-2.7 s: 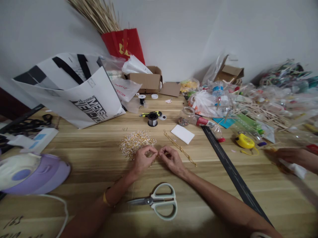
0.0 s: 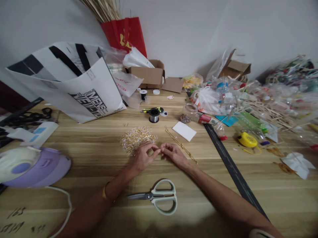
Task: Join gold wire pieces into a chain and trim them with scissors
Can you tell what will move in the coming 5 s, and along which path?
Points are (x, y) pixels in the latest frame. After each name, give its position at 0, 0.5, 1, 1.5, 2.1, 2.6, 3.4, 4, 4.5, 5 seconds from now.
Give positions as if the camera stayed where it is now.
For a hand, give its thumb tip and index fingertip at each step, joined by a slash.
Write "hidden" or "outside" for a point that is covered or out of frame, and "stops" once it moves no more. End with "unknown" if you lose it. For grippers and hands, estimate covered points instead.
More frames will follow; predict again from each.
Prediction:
left hand: (159, 150)/(159, 152) (158, 149)/(158, 153) (157, 147)/(157, 149) (155, 145)/(154, 148) (156, 145)/(156, 147) (157, 146)/(157, 147) (156, 145)/(156, 147) (155, 145)/(154, 149) (157, 147)/(156, 151) (158, 149)/(157, 152)

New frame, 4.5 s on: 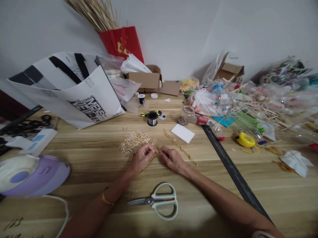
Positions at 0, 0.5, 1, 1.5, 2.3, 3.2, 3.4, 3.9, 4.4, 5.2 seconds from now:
gold beaded wire chain: (151, 161) (152, 159) (152, 159) (151, 160) (152, 161) (153, 160) (153, 161) (153, 162) (152, 162) (147, 166)
left hand: (156, 151)/(155, 154) (157, 152)/(156, 155) (157, 152)/(156, 156) (156, 150)/(156, 153) (158, 151)/(157, 155) (159, 154)/(161, 153) (160, 155)/(161, 156) (160, 156)/(160, 156) (159, 156)/(159, 157) (160, 159)/(159, 160)

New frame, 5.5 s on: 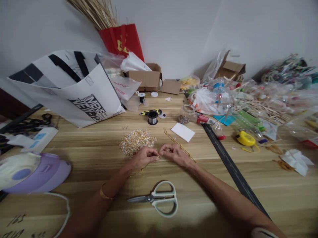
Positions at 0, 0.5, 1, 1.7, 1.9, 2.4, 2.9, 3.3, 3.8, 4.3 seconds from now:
gold beaded wire chain: (146, 165) (148, 163) (148, 163) (151, 159) (152, 159) (151, 161) (150, 161) (151, 161) (154, 162) (151, 163)
left hand: (160, 160)/(159, 160) (160, 157)/(159, 160) (161, 157)/(158, 161) (159, 151)/(157, 152) (159, 152)/(157, 153) (160, 154)/(158, 155) (159, 154)/(157, 154) (159, 154)/(157, 154) (160, 159)/(158, 159) (160, 159)/(160, 156)

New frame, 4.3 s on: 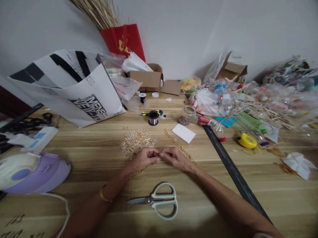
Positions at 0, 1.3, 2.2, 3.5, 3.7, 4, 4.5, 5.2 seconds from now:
gold beaded wire chain: (152, 164) (145, 168) (149, 163) (150, 163) (151, 164) (152, 164) (151, 164) (149, 163)
left hand: (161, 160)/(161, 158) (161, 160)/(158, 161) (159, 154)/(157, 155) (158, 157)/(156, 157) (159, 160)/(157, 161) (160, 162)/(157, 162) (160, 160)/(158, 161) (157, 152)/(155, 153)
right hand: (161, 155)/(164, 161) (162, 153)/(165, 160) (161, 155)/(160, 159) (161, 155)/(162, 159) (160, 158)/(163, 162) (160, 158)/(165, 164) (161, 156)/(168, 163) (169, 143)/(168, 140)

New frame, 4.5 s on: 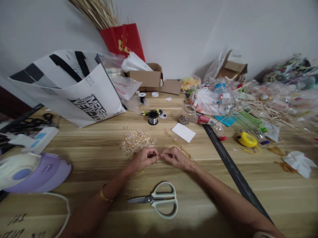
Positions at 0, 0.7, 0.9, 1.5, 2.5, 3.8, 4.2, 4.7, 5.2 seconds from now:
white-handled scissors: (157, 199) (157, 199) (157, 199) (157, 199) (157, 199) (157, 199) (157, 199) (156, 200) (162, 204)
left hand: (159, 160)/(158, 161) (157, 152)/(155, 153) (157, 151)/(156, 153) (157, 154)/(157, 155) (157, 155)/(157, 156) (160, 155)/(159, 155) (159, 153)/(157, 154) (155, 153)/(153, 154) (153, 154)/(152, 152)
right hand: (161, 156)/(167, 162) (169, 142)/(167, 139) (162, 152)/(160, 149) (161, 155)/(159, 157) (160, 154)/(161, 157) (162, 150)/(163, 155) (165, 147)/(164, 149) (164, 203)/(157, 196) (176, 221)/(162, 207)

